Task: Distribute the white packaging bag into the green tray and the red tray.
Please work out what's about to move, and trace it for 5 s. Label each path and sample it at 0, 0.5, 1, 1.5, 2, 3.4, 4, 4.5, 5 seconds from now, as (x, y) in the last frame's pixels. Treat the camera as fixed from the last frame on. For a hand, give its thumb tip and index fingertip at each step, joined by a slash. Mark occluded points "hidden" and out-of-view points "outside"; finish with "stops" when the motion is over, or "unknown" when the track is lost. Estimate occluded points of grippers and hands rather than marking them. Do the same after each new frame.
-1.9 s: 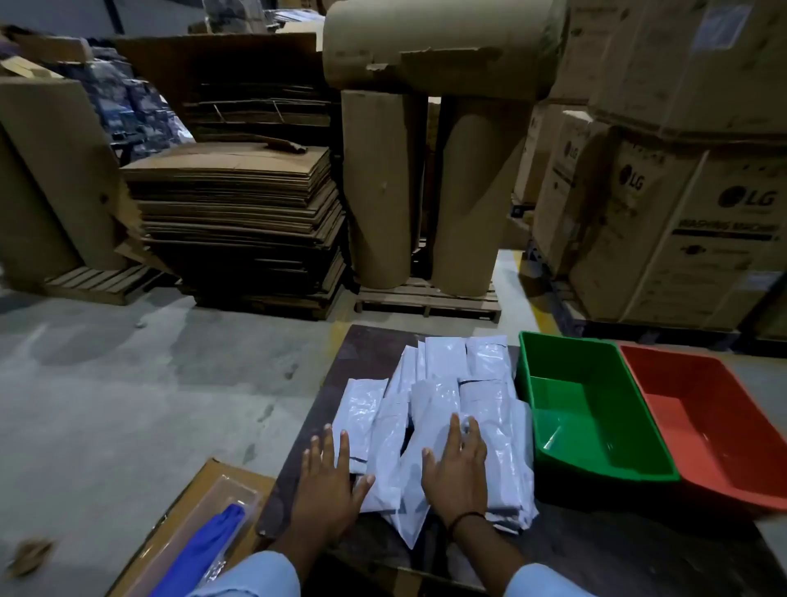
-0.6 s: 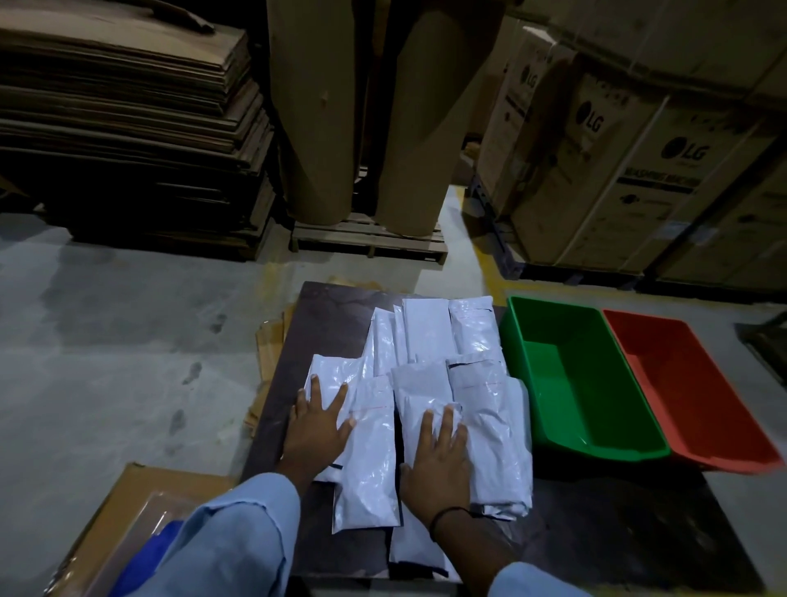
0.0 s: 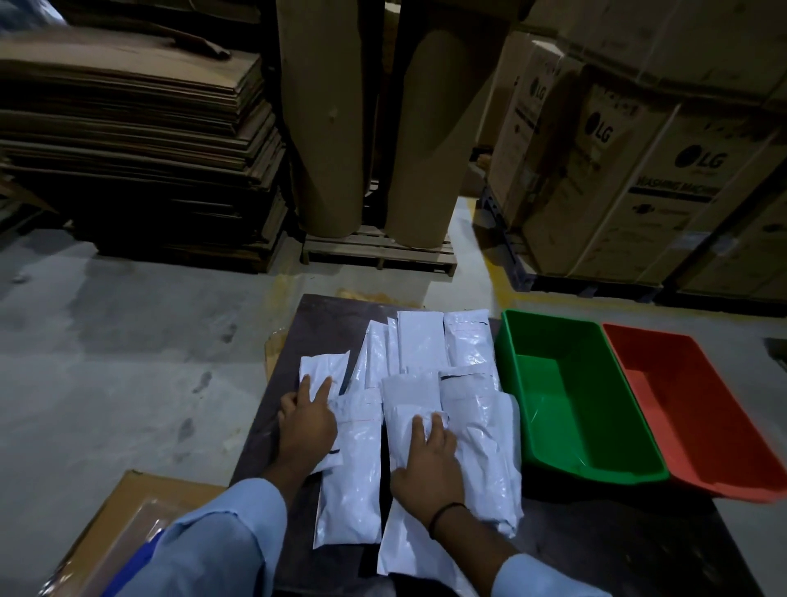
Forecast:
white packaging bag: (320, 410) (406, 363) (536, 371) (577, 388) (566, 384) (547, 408) stops
white packaging bag: (421, 486) (500, 399) (607, 396) (619, 403) (596, 409) (580, 425) stops
left hand: (326, 422)/(331, 388) (404, 365)/(411, 330) (541, 363)/(535, 331) (571, 384)/(568, 349) (559, 381)/(553, 348) (554, 409)/(529, 382) (561, 375)/(537, 355) (430, 402)/(406, 389) (388, 442)/(353, 411)
right hand: (404, 466)/(419, 412) (482, 382)/(497, 337) (589, 382)/(601, 340) (596, 389)/(603, 350) (575, 395)/(576, 365) (658, 371)/(656, 355) (585, 360)/(582, 344) (496, 372)/(489, 356) (435, 421)/(428, 398)

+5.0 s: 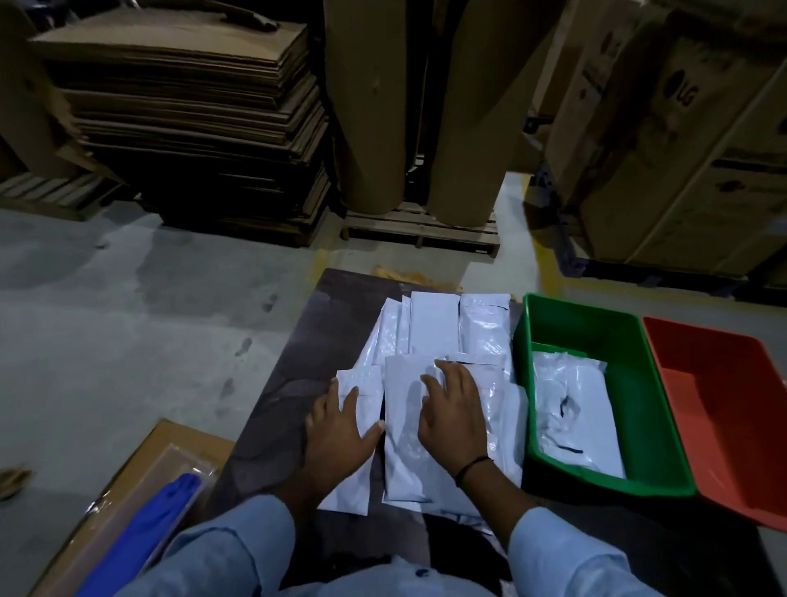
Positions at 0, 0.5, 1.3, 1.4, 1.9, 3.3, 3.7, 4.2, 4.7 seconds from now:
white packaging bag: (352, 439) (337, 440) (317, 442) (318, 442) (330, 408) (661, 391) (699, 394) (696, 395) (740, 415)
white packaging bag: (412, 428) (408, 428) (407, 432) (406, 434) (398, 408) (742, 413) (727, 436) (706, 440) (713, 449)
left hand: (383, 420)/(354, 387) (358, 438)/(342, 393) (328, 468)/(327, 423) (325, 469)/(326, 424) (338, 423)/(337, 383) (655, 386)/(644, 341) (690, 391)/(674, 347) (686, 393)/(671, 351) (733, 416)/(717, 370)
right hand: (431, 405)/(427, 381) (380, 427)/(411, 384) (391, 435)/(405, 391) (392, 435)/(406, 395) (384, 412)/(398, 360) (731, 402)/(741, 359) (722, 436)/(720, 391) (698, 426)/(702, 399) outside

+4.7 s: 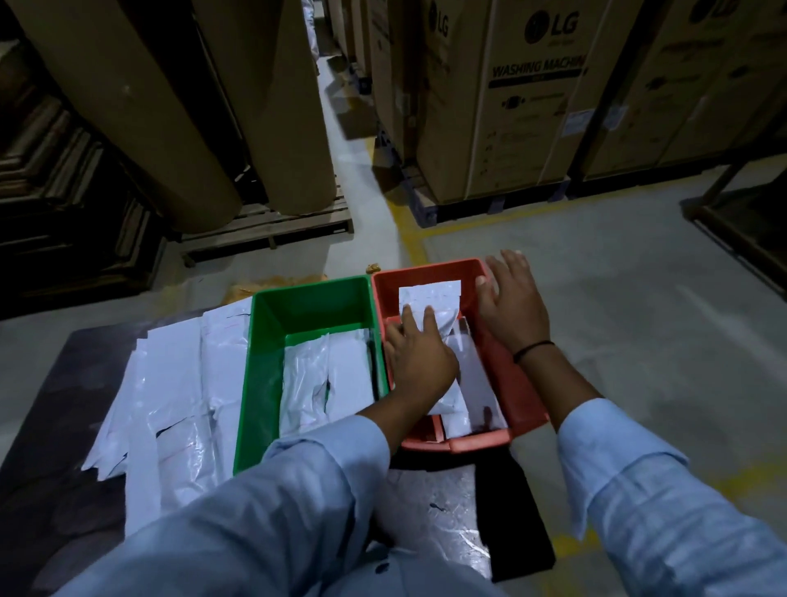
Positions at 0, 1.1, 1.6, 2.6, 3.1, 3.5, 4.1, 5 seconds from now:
white packaging bag: (434, 351) (428, 380) stops
white packaging bag: (188, 463) (188, 463) (188, 463) (171, 527) (181, 521) (157, 476) (190, 456) (338, 393)
white packaging bag: (143, 474) (143, 474) (143, 474) (122, 518) (129, 520) (131, 508) (130, 488) (195, 428)
left hand: (441, 350)/(425, 309) (423, 344)/(405, 318) (249, 378)/(236, 353) (126, 465)/(127, 432) (131, 486)/(122, 442) (166, 472)/(132, 429) (156, 466)/(132, 423) (209, 397)/(178, 357)
right hand: (486, 281)/(491, 260) (451, 303)/(457, 278) (321, 329)/(325, 299) (134, 496)/(164, 433) (152, 510)/(170, 437) (139, 458)/(152, 388) (177, 432)/(182, 367) (315, 387)/(331, 336)

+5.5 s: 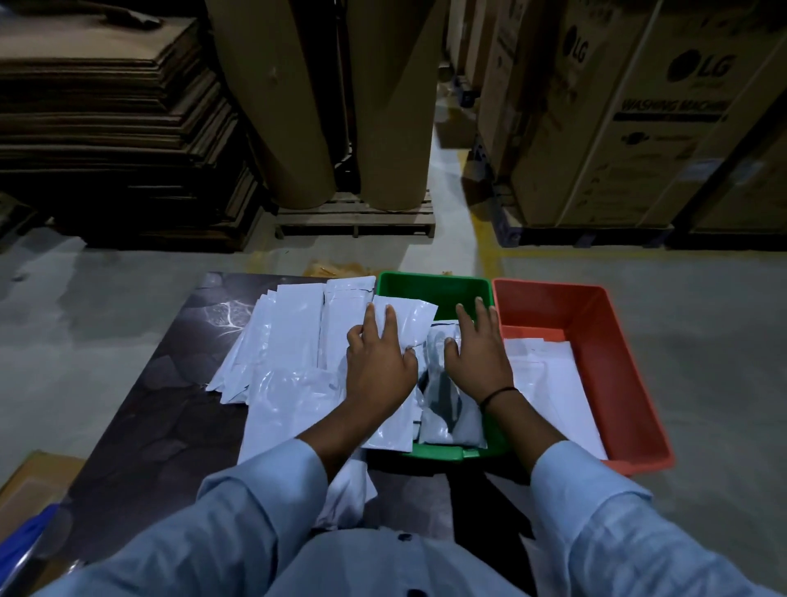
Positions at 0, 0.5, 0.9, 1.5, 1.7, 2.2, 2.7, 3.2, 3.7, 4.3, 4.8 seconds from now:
white packaging bag: (393, 373) (406, 382) (411, 386) (404, 385) stops
white packaging bag: (271, 418) (271, 418) (271, 418) (271, 418) (271, 418) (271, 418) (213, 450) (202, 458) (214, 450) (203, 418) (261, 378)
white packaging bag: hidden hidden hidden hidden (347, 455) (347, 455) (341, 450) (335, 450) (330, 446) (304, 409) (372, 361)
left hand: (411, 346)/(389, 306) (429, 360)/(403, 330) (428, 367)/(404, 339) (358, 335)/(344, 300) (298, 358)/(284, 326) (292, 424)/(288, 383) (266, 450)/(260, 397) (256, 460)/(245, 410) (236, 464)/(244, 417) (231, 405)/(233, 366) (286, 362)/(297, 324)
right hand: (454, 339)/(464, 305) (486, 348)/(491, 311) (491, 358)/(493, 320) (412, 346)/(421, 312) (364, 351)/(373, 317) (304, 414)/(313, 377) (306, 460)/(312, 412) (303, 457)/(323, 406) (307, 453)/(314, 408) (276, 409)/(284, 364) (358, 352)/(375, 312)

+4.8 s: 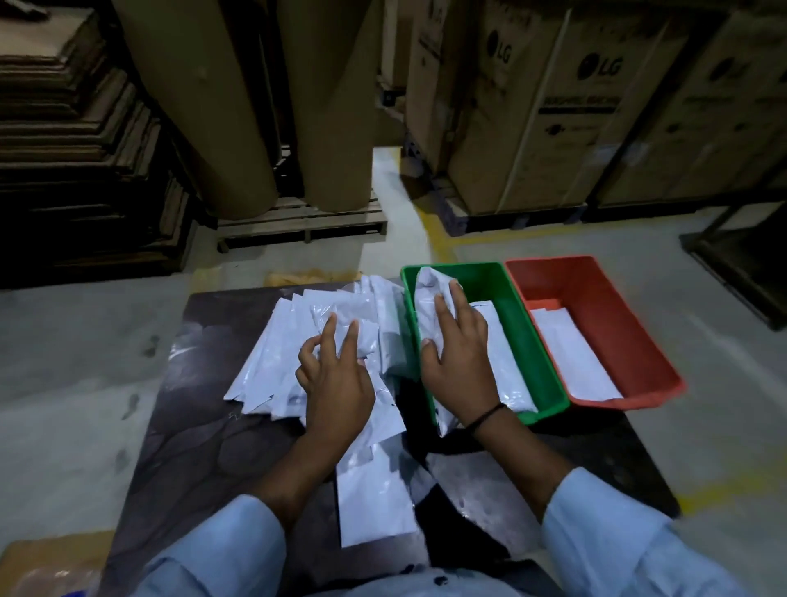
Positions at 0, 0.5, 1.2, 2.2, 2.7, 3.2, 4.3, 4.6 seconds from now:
white packaging bag: (362, 382) (508, 336) (569, 343) (577, 351) (566, 355) stops
white packaging bag: (443, 348) (598, 333) (584, 350) (593, 350) stops
white packaging bag: (374, 482) (374, 482) (374, 482) (374, 482) (374, 482) (374, 482) (374, 482) (369, 457)
left hand: (357, 365)/(360, 325) (503, 329)/(498, 294) (556, 337)/(543, 305) (573, 347)/(556, 319) (570, 347)/(549, 319) (553, 317)/(534, 289) (301, 417)/(283, 391) (294, 439)/(276, 413)
right hand: (437, 341)/(443, 301) (593, 327)/(590, 292) (568, 357)/(567, 321) (657, 283)/(642, 269) (646, 302)/(635, 285) (603, 302)/(586, 287) (356, 403)/(361, 372) (328, 458)/(361, 404)

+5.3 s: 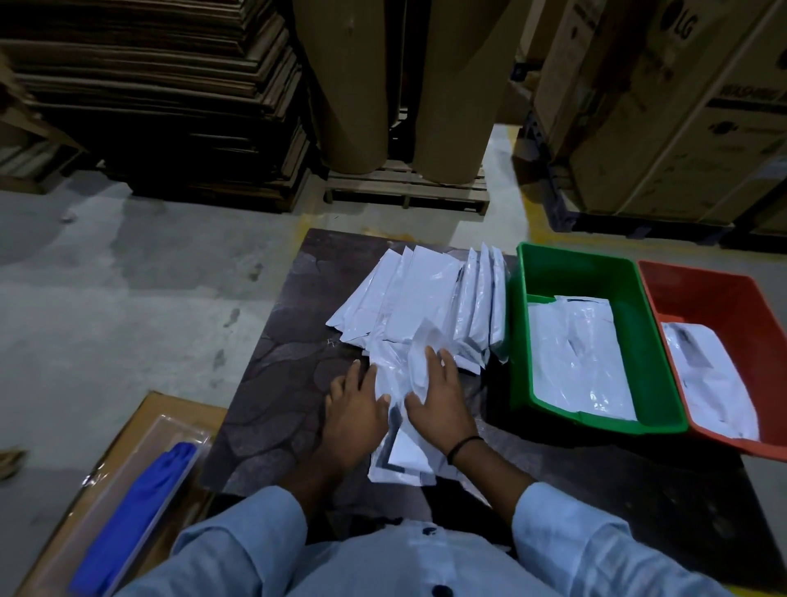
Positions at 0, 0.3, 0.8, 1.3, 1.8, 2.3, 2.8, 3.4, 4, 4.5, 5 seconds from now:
white packaging bag: (425, 398) (454, 383) (460, 373) (515, 341) (636, 344) (612, 359) (606, 359) (619, 357) stops
white packaging bag: (393, 416) (402, 412) (395, 400) (426, 344) (550, 331) (575, 341) (575, 345) (564, 346) (562, 352) (557, 346) (557, 346)
left hand: (385, 393)/(371, 362) (425, 412)/(398, 362) (412, 402)/(399, 354) (451, 347)/(438, 292) (568, 333)/(558, 279) (596, 342)/(580, 291) (597, 342)/(576, 295) (587, 345)/(569, 304) (591, 339)/(568, 303) (538, 319)/(521, 287) (435, 311)/(416, 287)
right hand: (410, 395)/(430, 350) (440, 370)/(457, 328) (441, 363)/(454, 319) (507, 334)/(519, 289) (630, 336)/(641, 298) (601, 346)/(617, 317) (588, 338)/(602, 320) (678, 293)/(673, 278) (648, 311)/(649, 293) (585, 301)/(588, 282) (483, 293)/(490, 264)

